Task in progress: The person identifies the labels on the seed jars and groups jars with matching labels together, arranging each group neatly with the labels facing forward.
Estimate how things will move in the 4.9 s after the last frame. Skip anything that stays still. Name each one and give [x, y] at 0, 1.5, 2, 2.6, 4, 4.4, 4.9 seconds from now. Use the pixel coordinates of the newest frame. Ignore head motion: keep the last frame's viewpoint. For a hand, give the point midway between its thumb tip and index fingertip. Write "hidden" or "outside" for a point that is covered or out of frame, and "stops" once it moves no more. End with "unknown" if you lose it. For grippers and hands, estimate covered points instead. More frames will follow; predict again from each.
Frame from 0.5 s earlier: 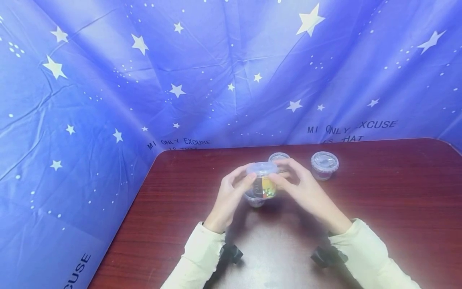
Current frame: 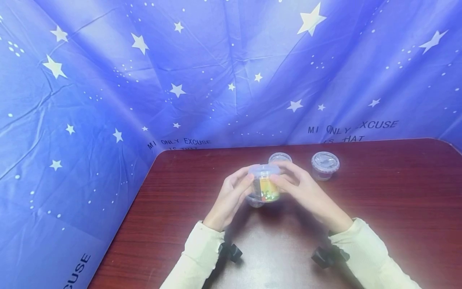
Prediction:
clear seed jar with yellow label: [264, 183] [262, 179] [261, 182] [262, 181] [260, 179] [258, 178] [253, 166]
left hand: [260, 172] [259, 171] [258, 171] [259, 172] [254, 170] [254, 169] [249, 158]
right hand: [274, 170] [275, 170] [274, 170] [274, 171] [274, 169] [270, 168] [263, 157]

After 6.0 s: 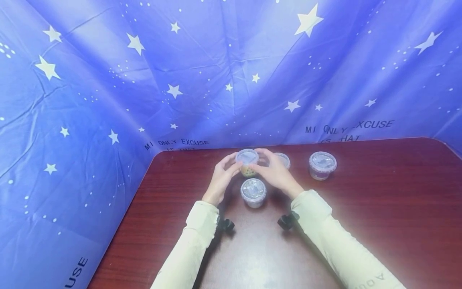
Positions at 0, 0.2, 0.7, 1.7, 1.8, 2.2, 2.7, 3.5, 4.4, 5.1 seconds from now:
left hand: [244, 157] [243, 159] [243, 162] [240, 159] [239, 155] [258, 153] [274, 155] [279, 154] [279, 156] [275, 156]
right hand: [255, 158] [254, 159] [254, 161] [257, 160] [259, 159] [275, 154] [285, 156] [289, 156] [287, 156] [285, 157]

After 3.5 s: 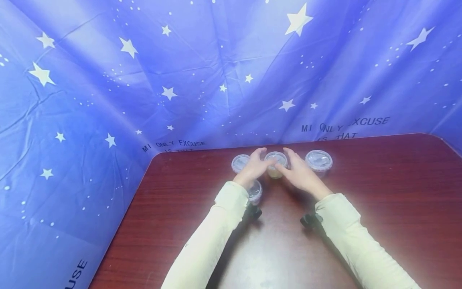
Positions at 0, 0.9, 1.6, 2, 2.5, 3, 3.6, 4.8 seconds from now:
clear seed jar with yellow label: [275, 165] [275, 161] [270, 162] [268, 166] [264, 170] stops
left hand: [275, 154] [274, 156] [270, 156] [266, 159] [264, 161] stops
right hand: [285, 156] [283, 156] [279, 156] [278, 157] [276, 160] stops

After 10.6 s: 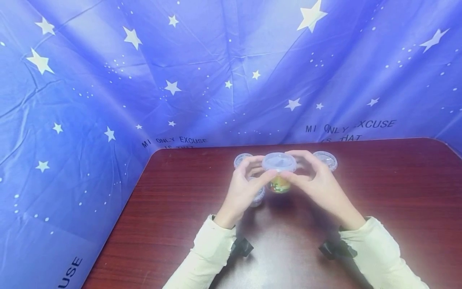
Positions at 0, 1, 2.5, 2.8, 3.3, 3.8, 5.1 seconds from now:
clear seed jar with yellow label: [279, 173] [282, 174] [280, 173] [279, 172] [278, 166] [278, 158] [277, 164]
left hand: [275, 165] [273, 164] [272, 163] [271, 163] [270, 159] [274, 150] [276, 160]
right hand: [288, 164] [293, 161] [292, 159] [292, 159] [290, 154] [289, 147] [287, 159]

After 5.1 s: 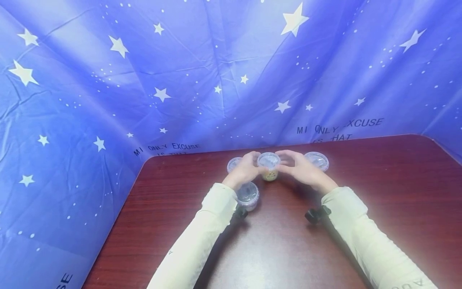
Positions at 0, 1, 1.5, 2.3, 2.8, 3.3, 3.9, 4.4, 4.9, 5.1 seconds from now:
clear seed jar with purple label: [317, 163] [317, 163] [317, 163] [317, 163] [317, 165] [315, 165] [312, 162] [302, 165] [290, 170] [287, 173]
left hand: [268, 162] [271, 153] [286, 151] [308, 159] [312, 163] [312, 162] [310, 157] [303, 157] [291, 160] [286, 161]
right hand: [278, 161] [282, 156] [296, 153] [327, 153] [327, 159] [327, 160] [325, 155] [318, 155] [308, 159] [304, 160]

